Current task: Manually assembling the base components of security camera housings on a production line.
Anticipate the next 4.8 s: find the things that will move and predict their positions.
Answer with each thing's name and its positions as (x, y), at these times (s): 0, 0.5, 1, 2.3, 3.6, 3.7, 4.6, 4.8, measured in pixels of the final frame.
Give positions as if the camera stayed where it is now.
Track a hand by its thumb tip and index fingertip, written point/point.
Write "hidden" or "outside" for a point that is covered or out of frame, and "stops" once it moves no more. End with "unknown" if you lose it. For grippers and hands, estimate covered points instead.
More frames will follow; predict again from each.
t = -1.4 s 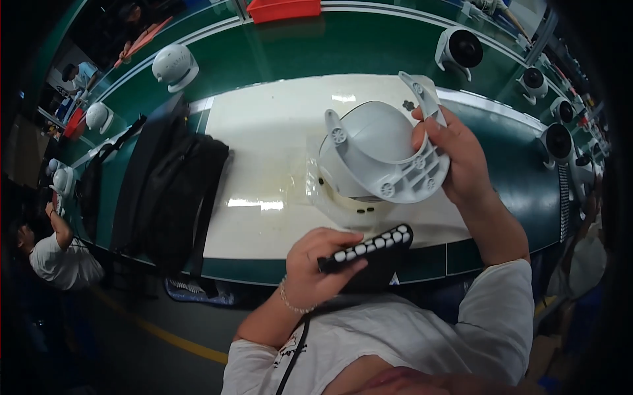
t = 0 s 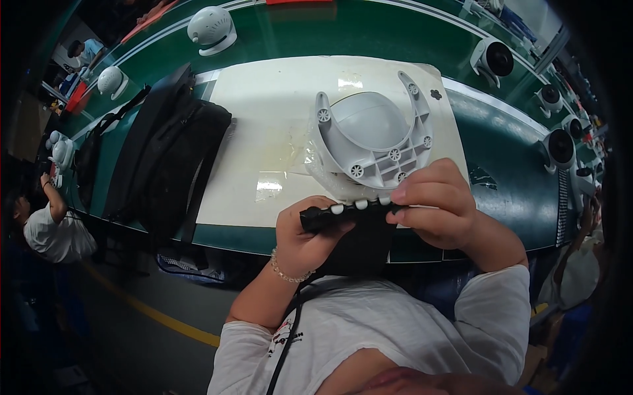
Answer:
black sheet of adhesive pads: (354, 223) (357, 227) (367, 223) (373, 225) (369, 226) (369, 225) (359, 235) (359, 236)
left hand: (350, 224)/(339, 213) (356, 228)/(341, 219) (363, 228)/(349, 220) (359, 216)/(356, 203) (360, 213)/(350, 207) (359, 212)/(349, 206) (357, 219)/(360, 206) (358, 216)/(354, 206)
right hand: (396, 222)/(401, 217) (393, 217)/(402, 215) (379, 259)/(383, 274) (417, 188)/(422, 171) (432, 146)/(431, 141) (432, 148)/(428, 141) (374, 231)/(369, 227) (372, 228)/(365, 220)

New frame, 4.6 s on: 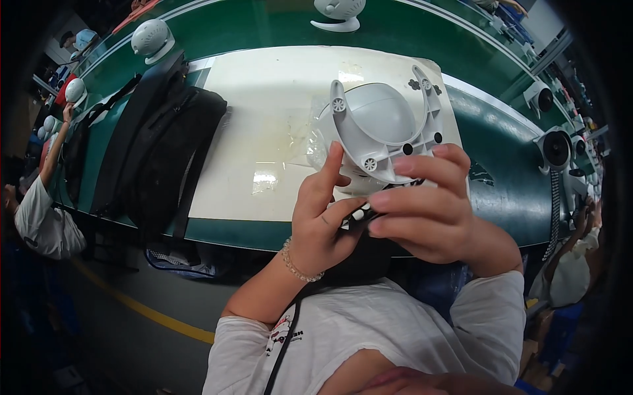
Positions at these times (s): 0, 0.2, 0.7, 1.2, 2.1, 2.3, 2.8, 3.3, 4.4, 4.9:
black sheet of adhesive pads: (362, 229) (363, 230) (362, 219) (374, 220) (379, 216) (378, 217) (383, 216) hidden (379, 226) (376, 229)
white round housing with base: (378, 126) (377, 126) (379, 128) (369, 127) (359, 131) (353, 129) (380, 125) hidden outside (412, 7)
left hand: (360, 213)/(365, 199) (361, 209)/(359, 199) (357, 213)/(350, 204) (371, 211)/(358, 196) (373, 213)/(355, 204) stops
right hand: (381, 225)/(377, 221) (379, 222)/(374, 214) (364, 262)/(363, 270) (386, 169)/(402, 87) (358, 110)/(355, 32) (358, 112)/(348, 52) (442, 85)/(436, 76) (436, 90)/(432, 81) (389, 35)/(387, 31) (431, 45)/(437, 39)

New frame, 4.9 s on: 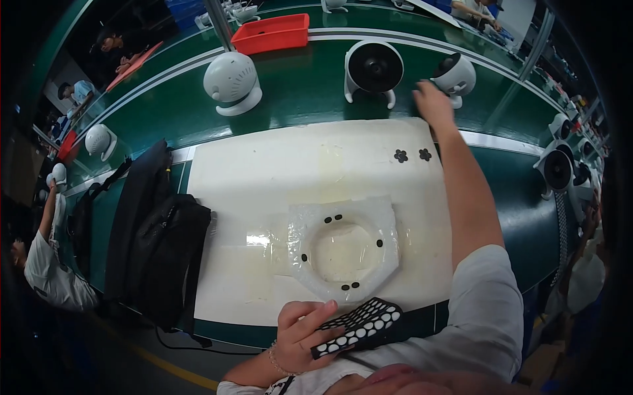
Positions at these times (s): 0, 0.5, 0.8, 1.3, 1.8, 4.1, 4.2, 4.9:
black sheet of adhesive pads: (361, 328) (355, 328) (353, 328) (340, 335) (339, 328) (354, 322) stops
white round housing with base: (454, 77) (439, 117) (366, 243) (345, 269) (345, 269) (351, 259) stops
left hand: (344, 342)/(342, 328) (345, 338)/(340, 325) (343, 333)/(336, 322) (336, 335)/(328, 322) (333, 324)/(319, 322) (347, 310)/(338, 309) stops
right hand: (414, 92)/(420, 81) (458, 95)/(461, 99) (424, 187)/(404, 189) (371, 350)/(362, 332) (381, 324)/(374, 312) (408, 299)/(464, 257) (409, 295)/(446, 234) (405, 303)/(407, 292)

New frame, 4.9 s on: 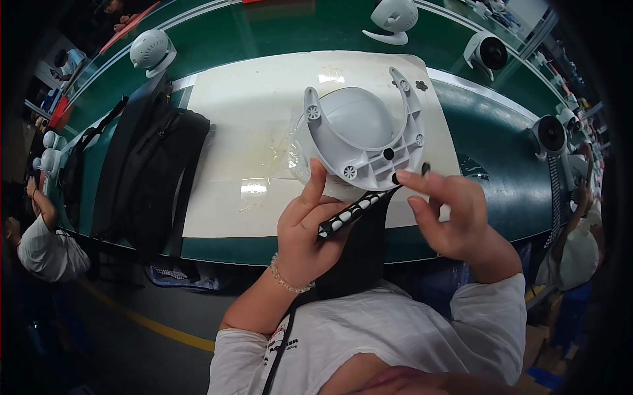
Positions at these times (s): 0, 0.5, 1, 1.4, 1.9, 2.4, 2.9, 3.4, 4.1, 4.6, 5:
white round housing with base: (360, 134) (364, 132) (361, 133) (360, 135) (354, 140) (344, 141) (336, 142) (321, 143) (327, 145) (330, 140) (350, 136)
left hand: (347, 214)/(340, 207) (350, 214)/(342, 205) (352, 215)/(340, 208) (355, 223)/(337, 220) (356, 224)/(347, 210) (356, 223)/(349, 208) (350, 223)/(348, 212) (350, 224)/(347, 211) (358, 222)/(349, 212) stops
right hand: (414, 197)/(419, 169) (424, 139)/(420, 134) (420, 171)/(424, 140) (384, 217)/(385, 199) (380, 220)/(388, 214) (383, 232)/(406, 233) (386, 224)/(396, 199) (371, 173)/(369, 76) (343, 116)/(345, 34) (371, 120)/(359, 58) (421, 76)/(411, 82)

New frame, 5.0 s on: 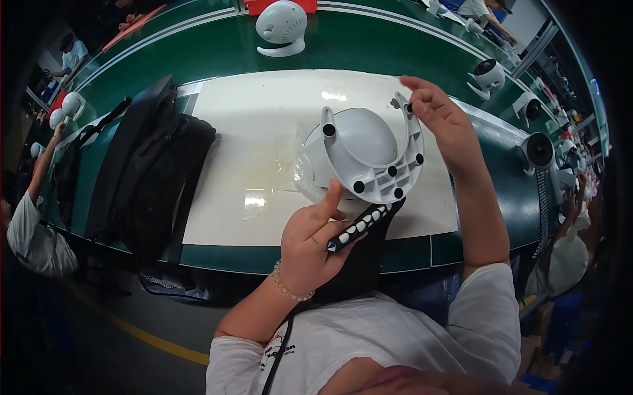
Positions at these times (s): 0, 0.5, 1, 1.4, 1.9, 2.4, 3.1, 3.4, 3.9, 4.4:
black sheet of adhesive pads: (364, 237) (363, 237) (366, 240) (371, 242) (373, 242) (362, 241) (348, 241) (346, 241) (341, 240) (336, 241)
white round housing with base: (364, 153) (370, 151) (388, 101) (407, 32) (422, 38) stops
white round housing with base: (282, 27) (282, 27) (282, 27) (282, 27) (342, 17) (353, 56) (358, 148) stops
left hand: (358, 233)/(346, 225) (355, 236)/(347, 226) (355, 246)/(350, 232) (352, 259)/(355, 237) (350, 260)/(356, 241) (349, 255)/(345, 240) (343, 246)/(331, 233) (346, 238)/(335, 224) (341, 241)/(325, 236) (344, 240)/(328, 237)
right hand: (421, 101)/(411, 105) (417, 119)/(413, 104) (424, 66)/(412, 75) (406, 69)/(406, 66) (333, 65)/(337, 60) (383, 38)/(379, 46) (393, 224)/(410, 159) (379, 234)/(376, 208) (390, 229)/(386, 222) (377, 250)/(367, 247)

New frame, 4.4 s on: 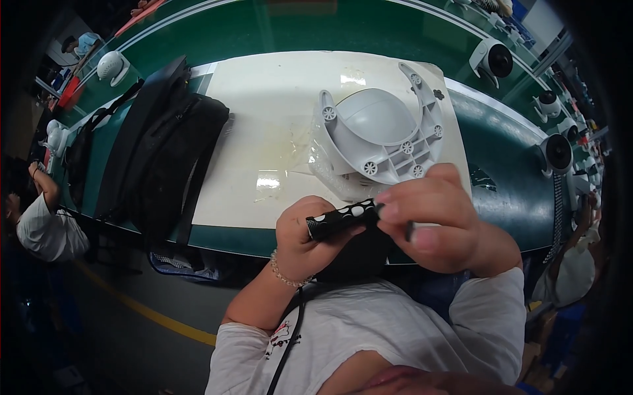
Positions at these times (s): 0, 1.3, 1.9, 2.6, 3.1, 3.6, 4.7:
black sheet of adhesive pads: (350, 229) (378, 225) (375, 231) (380, 228) (378, 225) (377, 226) (370, 229)
white round housing with base: (378, 130) (382, 134) (388, 138) (385, 138) (388, 138) (387, 137) (383, 138)
left hand: (358, 228)/(342, 224) (372, 227)/(366, 213) (368, 225)/(366, 209) (374, 221)/(368, 207) (371, 216)/(364, 203) (373, 218)/(367, 209) (372, 218)/(368, 208)
right hand: (392, 242)/(382, 240) (429, 157)/(430, 97) (431, 196)/(412, 175) (440, 172)/(457, 113) (429, 187)/(443, 154) (433, 200)/(444, 177) (386, 226)/(386, 198)

